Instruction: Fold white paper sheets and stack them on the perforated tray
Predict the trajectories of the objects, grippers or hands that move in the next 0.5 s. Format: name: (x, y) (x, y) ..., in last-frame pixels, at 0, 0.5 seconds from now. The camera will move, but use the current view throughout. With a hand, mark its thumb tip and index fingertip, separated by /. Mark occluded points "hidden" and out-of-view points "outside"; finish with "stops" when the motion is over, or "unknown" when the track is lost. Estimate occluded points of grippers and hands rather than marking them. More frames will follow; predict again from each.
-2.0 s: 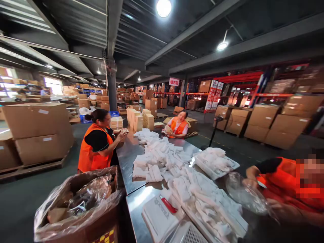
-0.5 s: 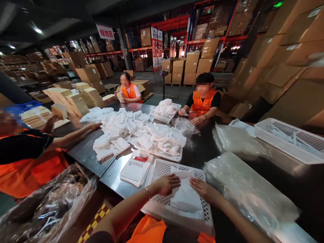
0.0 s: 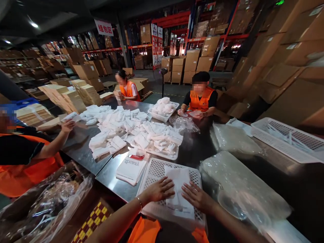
white paper sheet: (179, 197) (182, 191)
left hand: (170, 197)/(174, 193) (167, 186)/(170, 189)
right hand: (191, 198)/(182, 196) (193, 192)/(190, 195)

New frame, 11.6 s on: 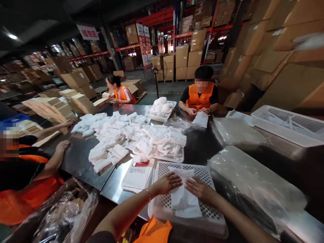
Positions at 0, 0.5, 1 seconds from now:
white paper sheet: (184, 198) (187, 204) (187, 187)
left hand: (176, 188)/(183, 183) (176, 204)/(180, 200) (172, 181)/(173, 190)
right hand: (194, 188)/(182, 186) (199, 203)/(189, 201) (197, 185)/(197, 193)

